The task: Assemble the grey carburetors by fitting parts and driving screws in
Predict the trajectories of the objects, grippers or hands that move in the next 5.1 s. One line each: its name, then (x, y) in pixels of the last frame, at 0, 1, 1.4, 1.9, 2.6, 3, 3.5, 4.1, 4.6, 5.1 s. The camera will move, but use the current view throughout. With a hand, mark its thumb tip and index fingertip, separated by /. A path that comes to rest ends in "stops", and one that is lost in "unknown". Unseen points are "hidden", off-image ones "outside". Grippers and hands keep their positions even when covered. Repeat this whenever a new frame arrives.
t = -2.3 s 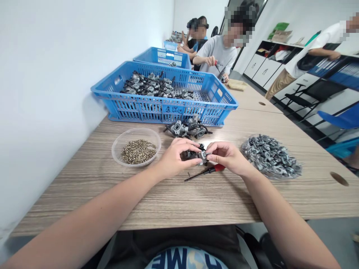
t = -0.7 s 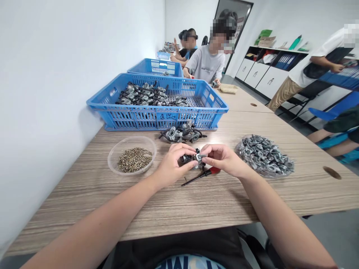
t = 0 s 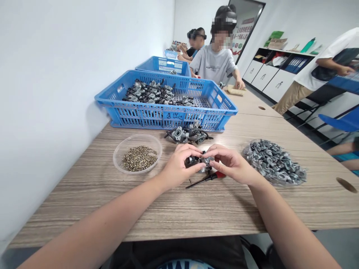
left hand: (204, 165)/(203, 158) (207, 170)/(203, 161) (206, 171)/(202, 161) (205, 173)/(203, 164) (205, 173)/(202, 162) (205, 173)/(202, 162) (203, 169)/(201, 161) (202, 167)/(200, 162) (202, 162)/(203, 159) (205, 161)/(202, 160)
right hand: (211, 163)/(203, 157) (212, 166)/(202, 161) (211, 167)/(201, 161) (211, 167)/(202, 161) (208, 168)/(203, 160) (208, 171)/(204, 161) (208, 165)/(206, 159) (209, 165)/(208, 161) (205, 164)/(209, 157) (205, 165)/(208, 155)

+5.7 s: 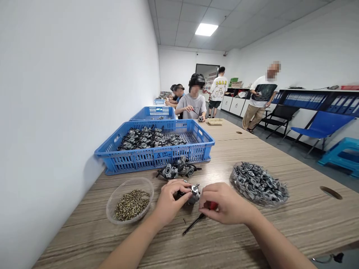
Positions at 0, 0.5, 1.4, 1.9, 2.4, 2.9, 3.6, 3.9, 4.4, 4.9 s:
red-handled screwdriver: (203, 214) (204, 211) (215, 157) (199, 166) (197, 168) (193, 168) (198, 170) (198, 170) (200, 173) (201, 173)
right hand: (203, 207)/(203, 208) (214, 214)/(207, 203) (218, 134)/(218, 138) (197, 150)/(197, 150) (194, 151)/(195, 152) (189, 158)/(189, 156) (196, 168)/(196, 165) (195, 169)/(195, 163) (197, 174)/(199, 169) (200, 170)/(201, 168)

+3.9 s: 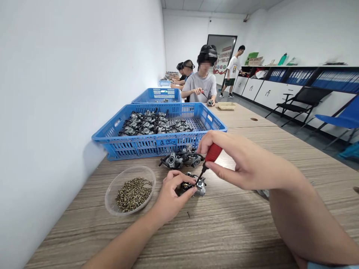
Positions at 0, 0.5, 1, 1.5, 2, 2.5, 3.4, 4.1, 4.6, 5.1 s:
red-handled screwdriver: (206, 164) (209, 169) (211, 169) (212, 169) (212, 155) hidden hidden (270, 211) (268, 230) (205, 168)
grey carburetor with black fittings: (191, 158) (191, 158) (191, 158) (191, 158) (191, 158) (191, 158) (191, 158) (232, 132) stops
right hand: (205, 166)/(204, 159) (208, 173)/(210, 167) (212, 169)/(212, 166) (212, 164)/(214, 162) (209, 142)/(205, 138) (219, 145)/(206, 140) (199, 159)/(197, 155) (258, 213)/(255, 213) (277, 221)/(287, 235) (204, 160)/(203, 161)

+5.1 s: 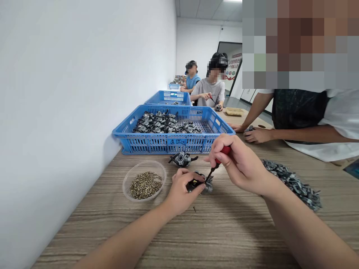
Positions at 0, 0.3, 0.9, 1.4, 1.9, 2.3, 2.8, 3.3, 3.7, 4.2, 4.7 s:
right hand: (216, 156)/(216, 157) (217, 153)/(217, 154) (215, 157)/(217, 154) (215, 155)/(216, 155) (216, 154)/(217, 154) (216, 153)/(217, 155) (214, 156)/(220, 153) (215, 161)/(217, 155) (219, 161)/(218, 156) (220, 161)/(222, 158) (217, 157)/(224, 154)

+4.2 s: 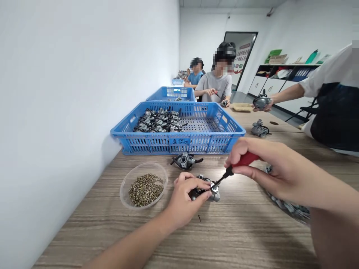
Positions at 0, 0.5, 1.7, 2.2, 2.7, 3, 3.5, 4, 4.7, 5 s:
right hand: (231, 168)/(234, 164) (227, 162)/(236, 159) (226, 171)/(232, 164) (226, 164)/(235, 161) (226, 169)/(233, 160) (228, 166)/(235, 166) (237, 171)/(236, 164) (247, 173)/(240, 171) (229, 165)/(237, 164) (236, 171)/(236, 169)

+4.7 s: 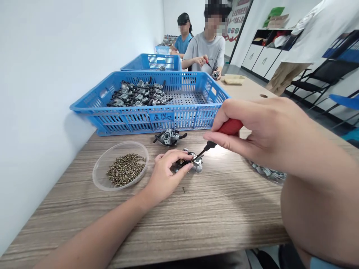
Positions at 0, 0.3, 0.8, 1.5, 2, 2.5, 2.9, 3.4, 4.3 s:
grey carburetor with black fittings: (188, 162) (188, 162) (189, 164) (186, 160) (187, 160) (186, 160) (182, 161) stops
red-handled screwdriver: (212, 143) (212, 142) (214, 148) (208, 140) (207, 141) (202, 142) (196, 137) (212, 136) (209, 137)
right hand: (210, 136)/(219, 134) (216, 142)/(217, 140) (222, 147)/(212, 142) (203, 130)/(210, 134) (212, 141)/(203, 134) (204, 137)/(203, 129) (191, 132)/(194, 119) (213, 133)/(210, 110) (208, 143)/(205, 122)

